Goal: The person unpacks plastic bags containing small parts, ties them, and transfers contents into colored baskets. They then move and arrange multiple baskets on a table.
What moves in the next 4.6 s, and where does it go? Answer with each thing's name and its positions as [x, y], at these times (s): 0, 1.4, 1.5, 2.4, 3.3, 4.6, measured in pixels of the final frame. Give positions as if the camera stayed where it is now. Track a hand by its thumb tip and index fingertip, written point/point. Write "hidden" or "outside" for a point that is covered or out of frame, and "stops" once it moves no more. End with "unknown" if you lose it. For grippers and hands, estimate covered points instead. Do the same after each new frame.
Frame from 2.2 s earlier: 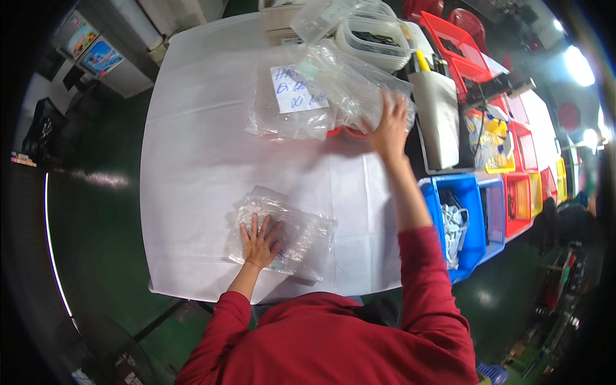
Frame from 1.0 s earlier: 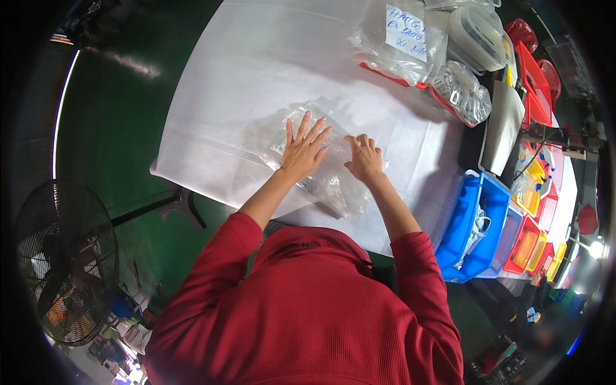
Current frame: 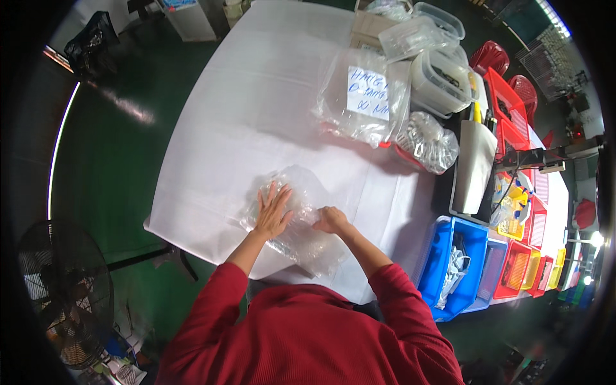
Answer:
stack of clear plastic bags: [292, 223] [358, 93] [359, 94] [363, 92] [352, 101] [362, 96]
clear plastic bag: [300, 221] [358, 95] [358, 96] [362, 95] [352, 104] [362, 97]
clear plastic container: [412, 38] [413, 32] [450, 17] [455, 69] stops
left hand: [290, 212]/[288, 190] [371, 110]/[372, 92] [369, 110]/[370, 93] [374, 115]/[373, 101] [369, 130]/[358, 106] [352, 137]/[367, 129]
right hand: [314, 227]/[319, 217] [438, 35]/[433, 35] [463, 28]/[457, 25] [348, 74]/[344, 56] [350, 88]/[352, 72] [358, 87]/[361, 69]

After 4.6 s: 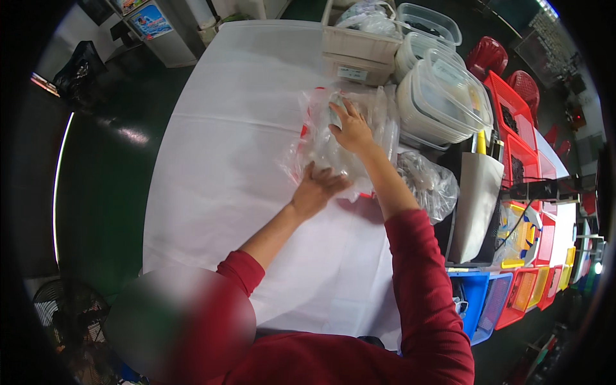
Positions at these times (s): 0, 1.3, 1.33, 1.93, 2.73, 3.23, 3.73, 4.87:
stack of clear plastic bags: [337, 142] [357, 128] [357, 128] [357, 128] [357, 128] [357, 128] hidden hidden
left hand: [330, 190]/[347, 180] [260, 300]/[262, 281] [260, 299]/[262, 280] [273, 306]/[277, 296] outside [494, 356]/[496, 355] [518, 338]/[516, 337] [538, 300]/[537, 296]
right hand: [332, 127]/[334, 104] [351, 362]/[358, 355] [350, 365]/[356, 359] outside outside outside [493, 363]/[492, 363] [548, 281]/[547, 277]

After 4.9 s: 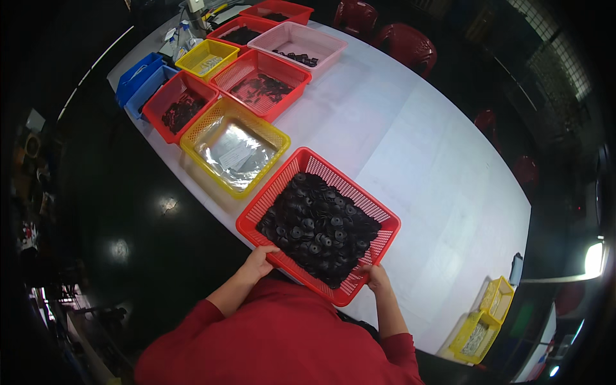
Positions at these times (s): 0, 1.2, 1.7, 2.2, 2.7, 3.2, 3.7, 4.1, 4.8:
red basket of black discs: [319, 226] [313, 245] [330, 227] [336, 222] [337, 218] [326, 228] [333, 211] [337, 208] [337, 208]
pink basket of black buckles: [297, 50] [297, 50] [265, 102] [256, 113] stops
red basket with a few dark clips: [261, 85] [261, 85] [261, 85] [209, 169] [194, 162] [190, 168] stops
left hand: [277, 249]/[282, 242] [262, 268]/[267, 263] [261, 172]/[256, 165] [234, 213]/[229, 195] [218, 198]/[215, 180] [280, 227]/[283, 224] [288, 215]/[284, 203] [270, 274]/[273, 257] [251, 341]/[257, 335]
right hand: [360, 268]/[360, 257] [357, 291]/[366, 278] [355, 291]/[362, 280] [361, 288]/[367, 277] [363, 286]/[369, 274] [361, 291]/[369, 276] [366, 275]/[374, 263] [352, 320]/[356, 307] outside/[310, 383]

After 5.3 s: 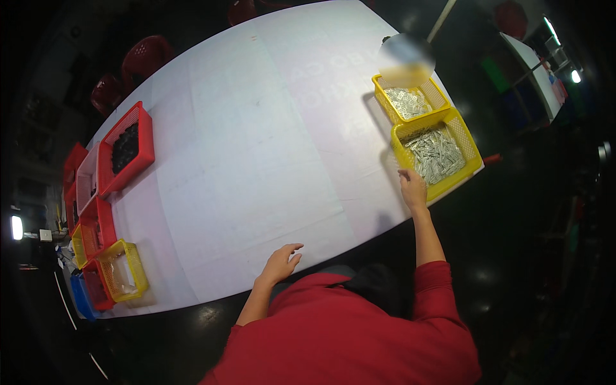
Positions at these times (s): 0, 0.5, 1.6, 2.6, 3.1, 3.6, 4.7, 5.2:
large yellow basket of metal clips: [437, 155] [436, 151] [415, 149] [422, 149] [431, 146] [437, 141] hidden hidden
small yellow basket of metal clips: [409, 98] [409, 98] [403, 87] [406, 86] [419, 76] stops
left hand: [298, 255]/[298, 245] [374, 208]/[369, 200] [404, 190]/[399, 181] [414, 191]/[408, 182] [412, 202]/[395, 200] [373, 311]/[371, 302] outside/[330, 384] [363, 376]/[361, 372]
right hand: [403, 176]/[402, 172] [459, 149]/[460, 142] [434, 98]/[434, 94] [434, 97]/[431, 95] [462, 104]/[464, 95] [475, 168]/[472, 162] [280, 328]/[275, 325] [263, 348]/[264, 346]

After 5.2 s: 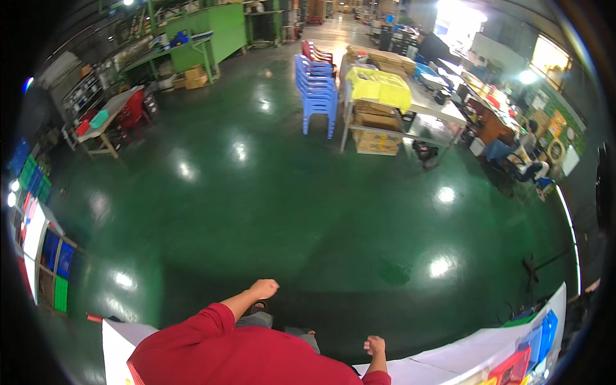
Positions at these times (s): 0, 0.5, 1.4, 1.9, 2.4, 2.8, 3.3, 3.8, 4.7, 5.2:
left hand: [273, 288]/[274, 289] [215, 332]/[216, 332] [192, 350]/[194, 351] [190, 327]/[193, 326] [148, 308]/[150, 310] [107, 224]/[109, 225] [112, 272]/[115, 275] [68, 184]/[69, 185] [46, 148]/[48, 147] [43, 152]/[44, 150]
right hand: [367, 339]/[365, 338] [318, 317]/[317, 316] [260, 308]/[261, 307] [267, 287]/[266, 288] [177, 233]/[180, 234] [173, 195]/[176, 196] [112, 169]/[113, 170] [105, 162]/[107, 163] [69, 170]/[70, 172] [74, 163]/[75, 164]

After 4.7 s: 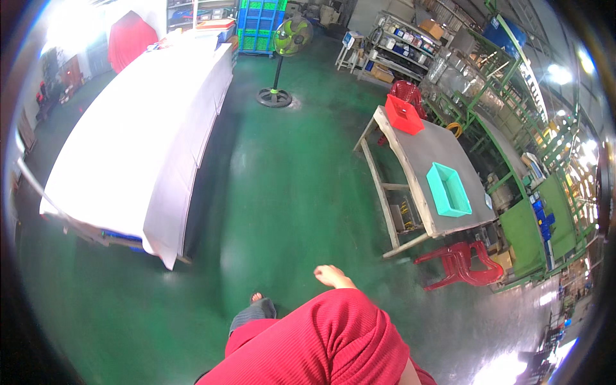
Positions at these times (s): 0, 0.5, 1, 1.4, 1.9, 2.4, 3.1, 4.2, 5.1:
nested teal and blue small baskets: hidden [216, 25] [216, 25] [216, 25] [216, 25] [216, 25] [215, 37] [202, 34] [202, 39]
left hand: [397, 384]/[411, 370] [322, 105]/[336, 110] [265, 49]/[270, 49] [213, 71]/[215, 74] [204, 58]/[196, 64] [198, 69]/[189, 72] [199, 51]/[193, 51] [206, 49]/[202, 51] [216, 53]/[210, 52]
right hand: [319, 276]/[316, 274] [338, 211]/[338, 212] [265, 104]/[264, 105] [307, 121]/[307, 124] [258, 58]/[259, 59] [227, 30]/[226, 31] [226, 32]/[226, 30] [212, 35]/[208, 34] [216, 44]/[209, 43]

